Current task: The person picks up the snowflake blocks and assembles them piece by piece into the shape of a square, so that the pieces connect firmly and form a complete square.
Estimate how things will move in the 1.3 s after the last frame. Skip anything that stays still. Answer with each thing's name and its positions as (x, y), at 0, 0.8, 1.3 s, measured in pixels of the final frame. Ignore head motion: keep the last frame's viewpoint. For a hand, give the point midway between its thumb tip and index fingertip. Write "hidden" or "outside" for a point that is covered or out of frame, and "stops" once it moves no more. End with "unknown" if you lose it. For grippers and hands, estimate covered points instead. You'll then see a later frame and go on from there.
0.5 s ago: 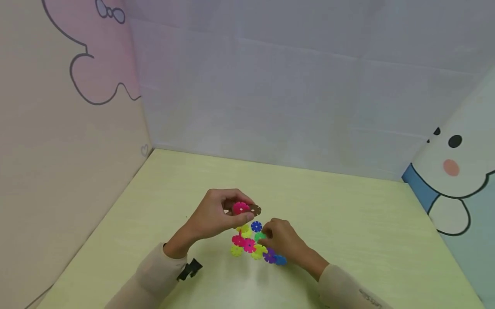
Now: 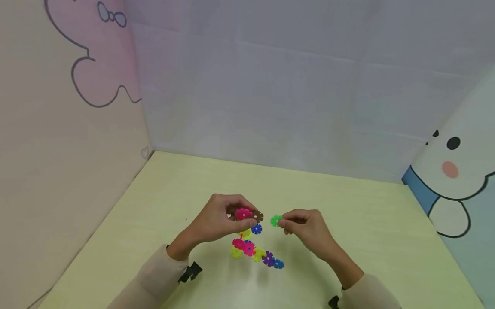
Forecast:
multicolored snowflake block chain: (246, 239) (257, 243) (256, 243)
left hand: (256, 219) (270, 225) (268, 227)

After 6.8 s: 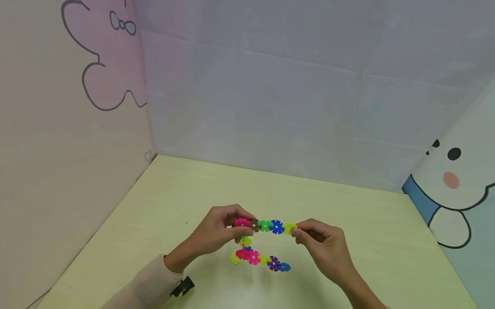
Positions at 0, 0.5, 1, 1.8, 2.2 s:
multicolored snowflake block chain: (249, 249) (245, 253) (247, 253) (263, 241) (253, 220)
green snowflake block: (265, 226) (256, 225) (256, 225) (244, 212) (238, 207)
blue snowflake block: (277, 227) (269, 228) (268, 226) (262, 219) (239, 200)
yellow snowflake block: (289, 229) (280, 230) (279, 228) (269, 212) (242, 191)
left hand: (253, 227) (265, 230) (266, 227) (265, 214) (239, 195)
right hand: (291, 232) (282, 232) (279, 229) (274, 212) (256, 257)

